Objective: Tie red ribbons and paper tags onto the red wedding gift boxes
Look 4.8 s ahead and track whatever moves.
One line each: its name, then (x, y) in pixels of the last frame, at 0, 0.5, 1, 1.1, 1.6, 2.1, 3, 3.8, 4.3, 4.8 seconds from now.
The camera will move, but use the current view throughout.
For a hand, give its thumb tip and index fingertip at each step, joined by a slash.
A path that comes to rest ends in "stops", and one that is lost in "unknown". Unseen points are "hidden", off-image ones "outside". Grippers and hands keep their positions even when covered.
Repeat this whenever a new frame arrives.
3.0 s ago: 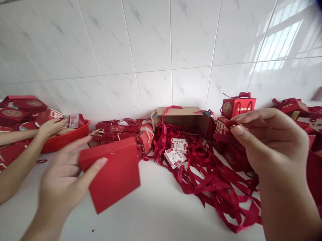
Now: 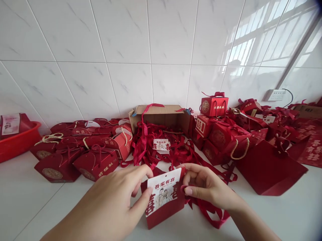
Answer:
red triangular gift box: (165, 199) (165, 200) (164, 200) (164, 200) (165, 200) (162, 202) (161, 208) (167, 208) (167, 209) (166, 212)
white printed paper tag: hidden (164, 191) (165, 191) (165, 192) (165, 191) (165, 193) (171, 192) (173, 195) (173, 195) (172, 198)
small red and gold fastener: (184, 189) (183, 190) (183, 191) (183, 191) (183, 190) (194, 180) (172, 186) (174, 180) (173, 180) (174, 184)
right hand: (185, 191)/(178, 169) (184, 190)/(176, 166) (185, 192)/(175, 167) (184, 192)/(175, 167) (185, 192)/(175, 167) (192, 181)/(188, 166) (175, 182)/(170, 184) (175, 177)/(189, 162) (177, 179)/(189, 191) (179, 179)/(184, 184)

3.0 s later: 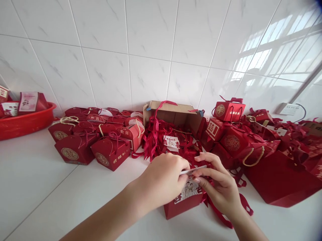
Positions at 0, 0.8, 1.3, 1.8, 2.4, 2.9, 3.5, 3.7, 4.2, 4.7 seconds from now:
red triangular gift box: (183, 197) (187, 198) (188, 198) (188, 201) (192, 197) (188, 202) stops
white printed paper tag: (189, 185) (191, 188) (192, 188) (192, 190) (195, 189) (194, 194) stops
left hand: (185, 173)/(186, 185) (191, 177)/(188, 186) (189, 176)/(191, 184) (190, 178)/(193, 183) (198, 176)/(196, 184) (193, 164)/(194, 162) (197, 174)/(202, 177) (199, 173)/(201, 177) (198, 171)/(201, 176) (200, 174)/(201, 177)
right hand: (195, 176)/(192, 176) (195, 171)/(205, 160) (197, 173)/(209, 186) (199, 173)/(205, 178) (196, 173)/(196, 163) (197, 178)/(195, 160) (197, 182)/(196, 161) (197, 181)/(196, 161) (198, 182)/(196, 162) (197, 182)/(198, 164)

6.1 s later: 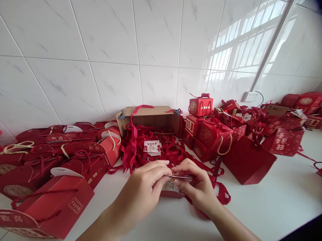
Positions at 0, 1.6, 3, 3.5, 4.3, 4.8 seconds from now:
red triangular gift box: (174, 187) (298, 186) hidden hidden (320, 176) (320, 176)
white printed paper tag: (173, 184) (312, 184) hidden hidden (313, 162) (313, 162)
red gift box with cord handles: (48, 206) (48, 206) (48, 206) (48, 206) (61, 208) (152, 227)
left hand: (166, 174)/(174, 179) (189, 220)/(189, 214) outside outside (49, 214)/(28, 196) (130, 233)/(138, 187)
right hand: (174, 181)/(172, 172) (278, 209)/(302, 197) (232, 239)/outside (228, 231)/(228, 240) (221, 223)/(219, 233) (221, 222)/(215, 229)

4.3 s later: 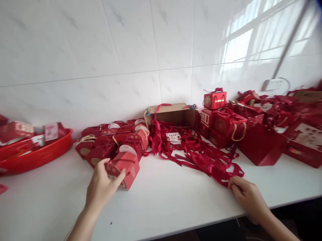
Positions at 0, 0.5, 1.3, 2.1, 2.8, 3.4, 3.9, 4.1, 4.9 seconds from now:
red gift box with cord handles: (124, 169) (182, 179) (179, 178) (181, 168) (176, 161) stops
red satin ribbon: hidden hidden (212, 159) (225, 129) (197, 126) (184, 125) (188, 139) (194, 145) (201, 154)
left hand: (123, 168)/(110, 159) (171, 177)/(172, 154) (144, 208)/(147, 208) (184, 179)/(177, 159) (188, 130)/(181, 129) (171, 120)/(172, 118) (187, 135)/(187, 128) (181, 139)/(183, 134) (172, 157)/(176, 157)
right hand: (233, 184)/(232, 191) (233, 182)/(228, 186) (216, 157)/(209, 158) (225, 108)/(218, 112) (199, 115)/(203, 124) (200, 130)/(200, 126) (188, 138)/(185, 141) (192, 143)/(194, 146) (197, 150)/(200, 155)

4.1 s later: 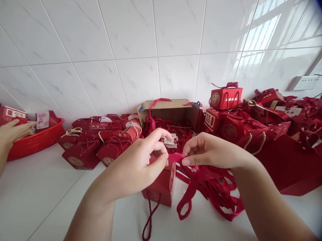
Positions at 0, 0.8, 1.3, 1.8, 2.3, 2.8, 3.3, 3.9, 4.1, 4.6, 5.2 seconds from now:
red satin ribbon: (185, 167) (195, 179) (194, 177) (193, 175) (190, 178) (165, 148) (210, 159) (171, 173) (171, 173) (171, 175) (171, 176)
left hand: (166, 156)/(172, 147) (156, 175)/(161, 175) (162, 173)/(164, 174) (168, 167)/(170, 171) (166, 168)/(161, 174) (150, 132)/(152, 138) (148, 163)/(146, 152) (153, 161)/(151, 155) (152, 162)/(149, 157) (153, 160)/(150, 159) (154, 161)/(151, 161)
right hand: (182, 167)/(186, 168) (191, 172)/(194, 180) (188, 171)/(192, 179) (184, 170)/(193, 181) (179, 173)/(190, 186) (167, 149)/(163, 151) (303, 110)/(277, 123) (151, 156)/(158, 166) (157, 162)/(162, 169) (157, 159)/(163, 166) (155, 164)/(167, 168)

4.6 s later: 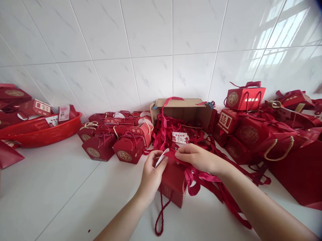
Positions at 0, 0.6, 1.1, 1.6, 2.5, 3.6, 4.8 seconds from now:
red gift box with cord handles: (173, 181) (174, 183) (176, 183) (179, 183) (182, 182) stops
red satin ribbon: (189, 171) (189, 172) (190, 172) (193, 172) (182, 165) (183, 164) (197, 181)
left hand: (170, 155)/(165, 155) (170, 157)/(166, 156) (171, 158)/(166, 157) (164, 154)/(170, 161) unknown
right hand: (174, 155)/(180, 162) (172, 159)/(185, 164) (172, 159)/(184, 166) (173, 162)/(181, 171) (201, 170)/(200, 181) (207, 192)/(199, 187) (249, 111)/(233, 121)

